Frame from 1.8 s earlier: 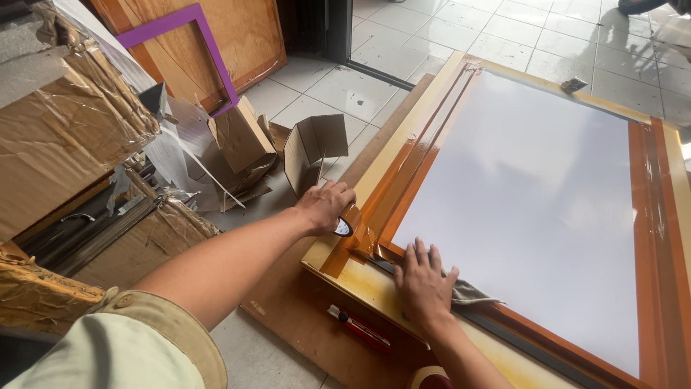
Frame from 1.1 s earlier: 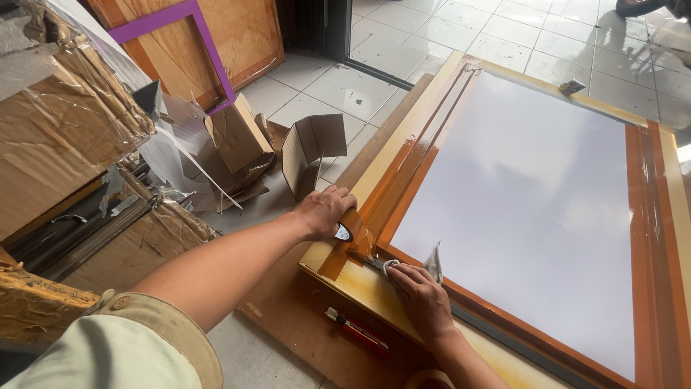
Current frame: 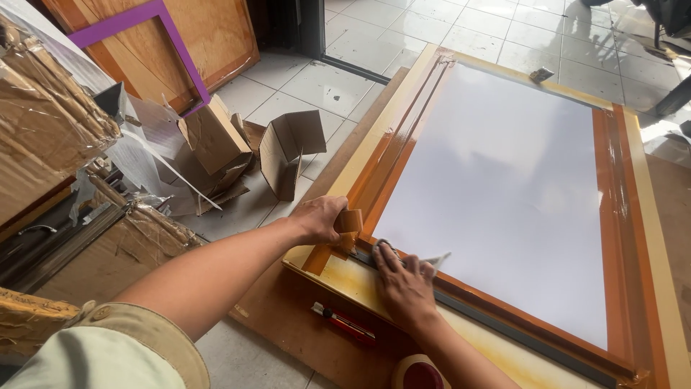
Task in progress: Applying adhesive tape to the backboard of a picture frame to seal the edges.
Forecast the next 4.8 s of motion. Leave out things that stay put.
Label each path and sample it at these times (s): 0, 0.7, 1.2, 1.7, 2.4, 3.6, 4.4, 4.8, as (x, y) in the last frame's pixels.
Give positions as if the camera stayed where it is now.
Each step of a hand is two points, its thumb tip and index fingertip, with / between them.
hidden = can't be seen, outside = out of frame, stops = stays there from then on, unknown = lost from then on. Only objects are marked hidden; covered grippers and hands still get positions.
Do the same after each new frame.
brown packing tape roll: (348, 221) (410, 249) (457, 278) (463, 264) (460, 269) (460, 271) (492, 269) (500, 275)
grey cloth rag: (410, 259) (450, 330) stops
left hand: (347, 240)/(339, 218) (398, 276)/(401, 254) (444, 315)/(438, 285) (454, 296)/(446, 289) (454, 294)/(444, 290) (451, 294)/(444, 291) (478, 294)/(483, 278) (494, 293)/(504, 264)
right hand: (385, 275)/(376, 246) (444, 311)/(435, 318) (462, 297)/(458, 264) (478, 289)/(494, 280) (469, 295)/(493, 292) (493, 280)/(499, 281) (528, 266)/(516, 271) (647, 337)/(639, 341)

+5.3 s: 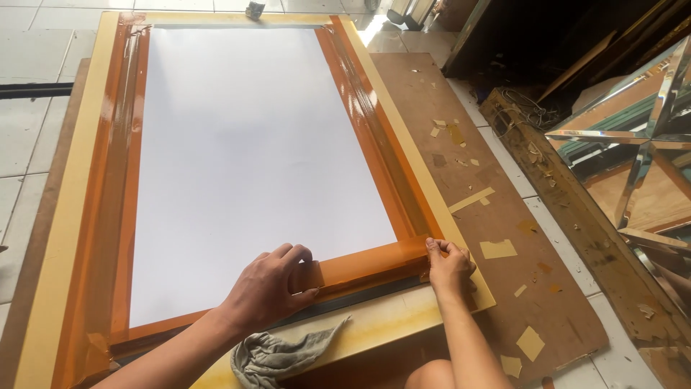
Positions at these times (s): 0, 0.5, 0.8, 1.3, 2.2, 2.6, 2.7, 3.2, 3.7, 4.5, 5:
brown packing tape roll: (304, 277) (304, 275) (305, 275) (304, 274) (299, 272) (201, 293) (145, 317) (31, 347) (61, 341) (79, 341) (77, 336)
grey cloth rag: (276, 356) (276, 356) (276, 356) (276, 356) (276, 356) (276, 356) (276, 356) (276, 356) (266, 349) (268, 294) (121, 327)
left hand: (311, 293)/(304, 270) (311, 291)/(300, 270) (312, 289)/(301, 270) (312, 289)/(302, 267) (300, 292)/(304, 254) (180, 308)/(205, 271) (137, 328)/(151, 294) (54, 356)/(40, 318) (85, 341)/(80, 311) (63, 364)/(88, 322) (76, 346)/(86, 310)
right hand: (430, 239)/(430, 251) (425, 242)/(425, 254) (426, 243)/(424, 256) (414, 264)/(426, 248) (415, 245)/(424, 235) (411, 249)/(425, 233) (409, 249)/(425, 232) (327, 289)/(338, 253) (261, 381)/(239, 369) (250, 338)/(253, 291) (148, 371)/(115, 331)

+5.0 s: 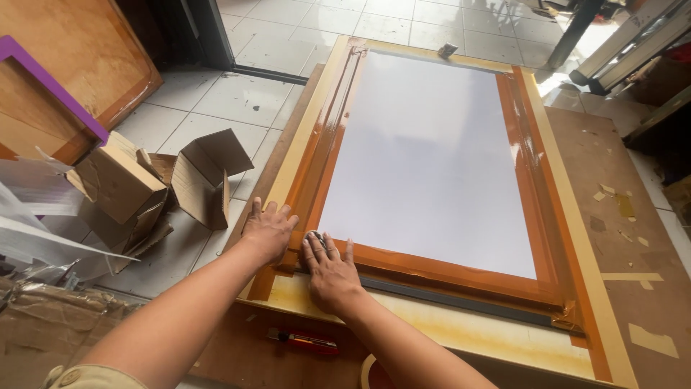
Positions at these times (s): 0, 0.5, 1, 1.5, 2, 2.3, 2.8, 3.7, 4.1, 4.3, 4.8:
brown packing tape roll: (283, 238) (278, 239) (283, 239) (280, 237) (276, 241) (274, 238) (273, 234) (263, 232) (277, 228) stops
grey cloth rag: (316, 242) (547, 293) (535, 293) (555, 295) (353, 265) (345, 259) (551, 293) (378, 294) stops
red utility knife: (303, 341) (303, 341) (303, 341) (303, 341) (303, 341) (303, 341) (303, 341) (290, 337) (307, 290) (321, 282) (313, 261)
left hand: (282, 243)/(292, 224) (278, 250)/(285, 227) (277, 242)/(287, 228) (284, 239)/(284, 226) (283, 242)/(283, 228) (280, 241)/(282, 228) (276, 239)/(281, 226) (262, 238)/(270, 216) (258, 226)/(283, 210) stops
right hand: (323, 279)/(308, 244) (535, 319)/(533, 281) (541, 322)/(522, 280) (544, 323)/(537, 285) (335, 277)/(311, 250) (329, 271)/(309, 246) (547, 315)/(535, 278) (291, 354)/(301, 329) (310, 309)/(313, 316) (319, 279)/(316, 285) (309, 247)/(309, 271)

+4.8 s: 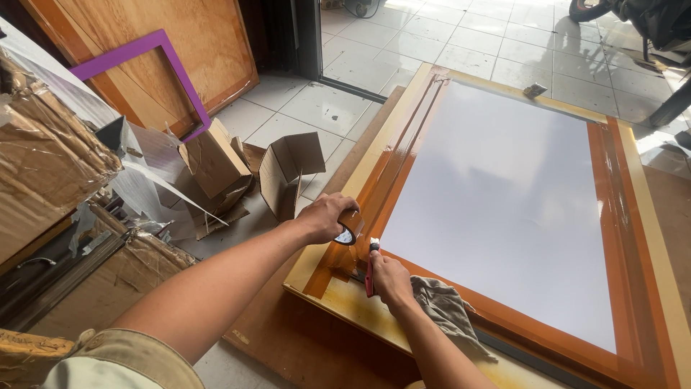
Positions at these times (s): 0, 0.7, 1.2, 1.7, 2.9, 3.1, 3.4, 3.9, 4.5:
brown packing tape roll: (348, 227) (349, 227) (342, 223) (343, 232) (421, 294) (439, 304) (447, 301) (506, 323) (489, 330)
grey cloth rag: (445, 311) (445, 311) (445, 311) (433, 290) (404, 358) stops
red utility knife: (371, 268) (367, 270) (348, 313) (356, 350) (356, 350) (356, 350) (356, 350) (356, 350) hidden
left hand: (335, 226)/(358, 212) (338, 224)/(360, 211) (332, 224)/(347, 207) (334, 237)/(343, 217) (410, 316)/(408, 299) (424, 324)/(431, 311) (428, 314)/(437, 304) (488, 336)/(505, 315) (490, 341)/(495, 319)
right hand: (373, 254)/(368, 277) (365, 255)/(364, 272) (347, 310)/(372, 323) (386, 302)/(400, 269) (463, 318)/(446, 307) (471, 314)/(445, 300) (485, 311)/(482, 312) (607, 344)/(606, 349) outside

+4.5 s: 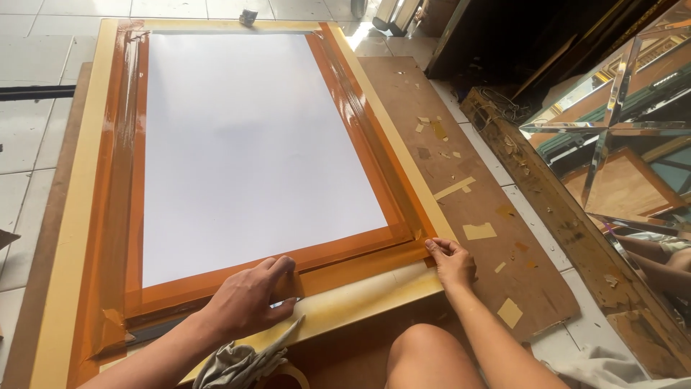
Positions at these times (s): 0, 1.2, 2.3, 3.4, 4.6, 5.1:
brown packing tape roll: (285, 292) (298, 285) (300, 286) (302, 286) (16, 372) (52, 357)
grey cloth rag: (243, 364) (243, 364) (243, 364) (243, 364) (243, 364) (248, 340)
left hand: (290, 301)/(285, 278) (307, 292)/(298, 278) (304, 282)/(301, 281) (306, 281)/(304, 279) (38, 380)/(26, 349) (78, 357)/(80, 328)
right hand: (425, 238)/(438, 240) (431, 252)/(437, 243) (403, 264)/(420, 236) (386, 280)/(398, 245) (280, 342)/(282, 303) (260, 348)/(249, 331)

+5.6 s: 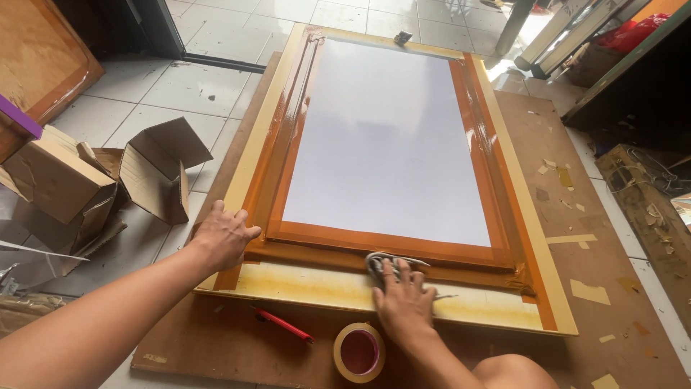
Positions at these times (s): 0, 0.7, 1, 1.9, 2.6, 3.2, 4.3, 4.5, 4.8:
brown packing tape roll: (235, 244) (232, 245) (228, 246) (232, 244) (232, 244) (229, 240) (197, 235) stops
grey cloth rag: (391, 270) (520, 290) (463, 289) (295, 257) (506, 286) (326, 256) (362, 260) (359, 258) (323, 254)
left hand: (240, 243)/(245, 240) (237, 254)/(241, 234) (239, 257)/(240, 235) (224, 253)/(243, 231) (223, 251)/(242, 235) (219, 240)/(238, 229) (203, 225)/(205, 226) (201, 228)/(207, 230) (203, 228)/(209, 230)
right hand: (376, 289)/(387, 261) (514, 299)/(513, 277) (462, 308)/(460, 277) (289, 273)/(270, 255) (496, 286)/(488, 279) (316, 270)/(298, 249) (355, 275)/(330, 259) (349, 275)/(326, 259) (319, 271)/(290, 255)

